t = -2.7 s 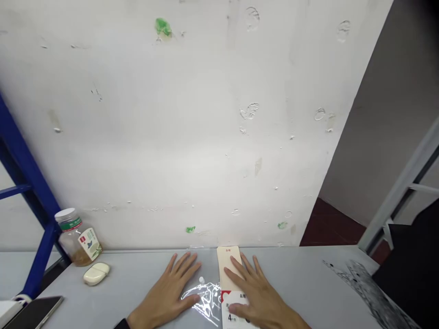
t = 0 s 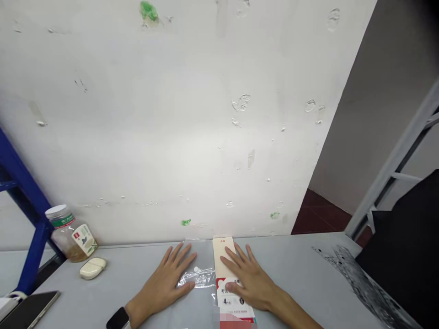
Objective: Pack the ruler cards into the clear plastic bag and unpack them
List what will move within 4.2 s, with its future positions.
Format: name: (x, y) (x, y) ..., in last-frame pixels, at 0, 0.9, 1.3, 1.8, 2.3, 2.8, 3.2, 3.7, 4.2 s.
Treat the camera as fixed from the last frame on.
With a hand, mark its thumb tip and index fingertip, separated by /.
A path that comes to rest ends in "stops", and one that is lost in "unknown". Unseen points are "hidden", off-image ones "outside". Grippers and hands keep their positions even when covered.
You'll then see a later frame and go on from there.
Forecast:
red and cream ruler card: (228, 281) (228, 281) (228, 281) (228, 281) (228, 281) (228, 281) (228, 281) (228, 281) (234, 267)

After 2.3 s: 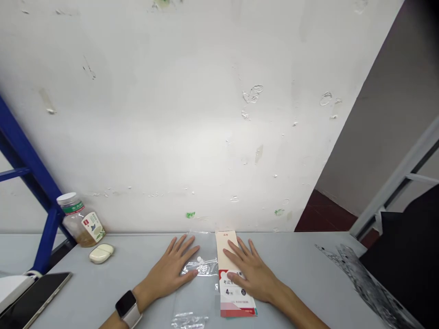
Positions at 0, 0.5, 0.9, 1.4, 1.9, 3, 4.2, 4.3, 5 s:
red and cream ruler card: (231, 273) (231, 273) (231, 273) (231, 273) (237, 259) (225, 277) (209, 283) (209, 283) (205, 280)
left hand: (195, 272)/(201, 247) (194, 273)/(201, 247) (195, 273)/(202, 246) (194, 260)/(200, 247) (200, 264)/(196, 270) (201, 267)/(196, 277) (208, 280)/(204, 286) (207, 277)/(203, 284) (206, 273)/(205, 279)

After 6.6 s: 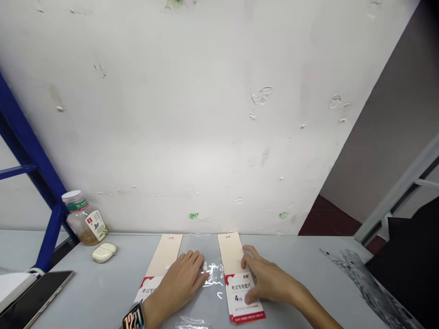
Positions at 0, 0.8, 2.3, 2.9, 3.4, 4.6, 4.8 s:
red and cream ruler card: (237, 274) (242, 275) (218, 279) (216, 280) (209, 283) (184, 275) (156, 274)
clear plastic bag: (201, 281) (202, 281) (194, 280) (196, 282) (203, 284) (186, 277) (157, 275)
left hand: (207, 271)/(203, 275) (204, 266)/(200, 277) (206, 269)/(202, 281) (207, 273)/(205, 281) (214, 278)/(211, 284) (184, 258)/(183, 250) (158, 257)/(158, 244)
right hand: (251, 306)/(247, 276) (245, 269)/(248, 258) (223, 274)/(226, 253) (223, 263)/(226, 272) (219, 273)/(223, 283) (224, 274)/(226, 283) (236, 274)/(234, 271)

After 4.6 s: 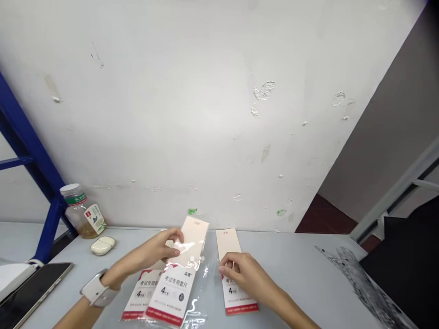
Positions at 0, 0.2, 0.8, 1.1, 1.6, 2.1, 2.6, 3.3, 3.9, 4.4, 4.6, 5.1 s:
red and cream ruler card: (180, 269) (153, 267) (151, 271) (155, 264) stops
red and cream ruler card: (233, 270) (233, 270) (233, 270) (233, 270) (233, 269) (234, 274) (239, 277) (235, 276) (218, 268) (207, 273) (205, 273) (219, 261)
clear plastic bag: (182, 271) (154, 269) (152, 273) (157, 265) stops
clear plastic bag: (199, 291) (199, 291) (199, 291) (195, 272) (195, 274) (194, 275) (194, 275) (194, 275) (190, 276) (191, 277) (193, 277) (216, 262)
left hand: (180, 252)/(180, 245) (155, 251)/(155, 238) (166, 247)/(167, 237) (205, 263)/(207, 257) (202, 257)/(203, 264) (203, 257)/(204, 264) (203, 256)/(203, 264) (202, 255)/(203, 261) (205, 257)/(205, 265) (207, 259)/(206, 269) (208, 263)/(208, 272) (199, 251)/(200, 245)
right hand: (220, 268)/(222, 276) (232, 268)/(230, 265) (241, 288)/(236, 260) (243, 297)/(240, 273) (247, 274)/(247, 270) (249, 298)/(246, 279) (246, 274)/(246, 268) (240, 272)/(236, 252) (225, 265)/(227, 252) (218, 267)/(222, 270) (215, 270)/(220, 272) (228, 251)/(231, 259)

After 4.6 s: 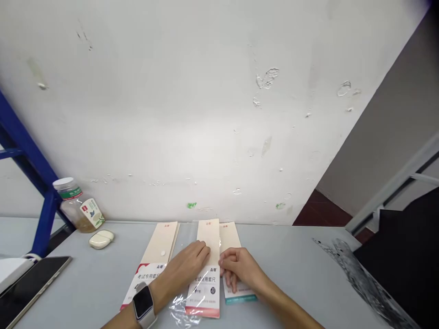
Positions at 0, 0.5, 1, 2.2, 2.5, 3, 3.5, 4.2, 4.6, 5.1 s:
red and cream ruler card: (206, 266) (220, 254) (217, 255) (154, 266) (156, 261) stops
teal and cream ruler card: (234, 260) (234, 260) (234, 260) (234, 260) (233, 261) (239, 273) (230, 262) (226, 264) (222, 268) (207, 274)
clear plastic bag: (193, 270) (216, 255) (215, 255) (155, 268) (157, 262) stops
clear plastic bag: hidden (193, 273) (193, 273) (193, 273) (193, 273) (195, 270) (199, 270) (199, 273) (204, 273) (206, 275)
left hand: (208, 255)/(208, 265) (198, 244)/(200, 238) (206, 250)/(203, 241) (144, 260)/(143, 251) (181, 246)/(179, 246) (203, 251)/(203, 258) (206, 252)/(204, 261) (209, 256)/(209, 264) (210, 259)/(210, 267) (216, 265)/(215, 275)
right hand: (215, 262)/(220, 265) (228, 244)/(231, 251) (226, 245)/(228, 250) (232, 257)/(232, 254) (244, 289)/(243, 266) (246, 264)/(243, 257) (234, 255)/(233, 239) (233, 261)/(227, 242) (228, 261)/(221, 242) (213, 267)/(215, 251)

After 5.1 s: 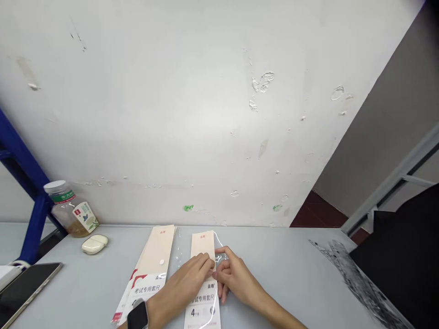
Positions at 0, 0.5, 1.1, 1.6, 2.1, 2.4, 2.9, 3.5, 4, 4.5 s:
teal and cream ruler card: (203, 280) (207, 265) (151, 272) (170, 271) (214, 263) (214, 263) stops
clear plastic bag: (203, 280) (207, 267) (153, 274) (171, 273) (215, 265) stops
left hand: (213, 269)/(212, 279) (199, 242)/(194, 243) (147, 248)/(145, 241) outside/(172, 286) (213, 323)/(218, 272) outside/(219, 273) (200, 257)/(205, 239) (201, 263)/(205, 242) (196, 272)/(201, 239) unknown
right hand: (210, 271)/(213, 255) (217, 255)/(218, 242) (217, 260)/(217, 263) (223, 251)/(221, 256) (238, 234)/(235, 238) (234, 237)/(227, 236) (232, 240)/(229, 230) (231, 242)/(227, 231) (228, 268)/(225, 236) (229, 272)/(225, 238)

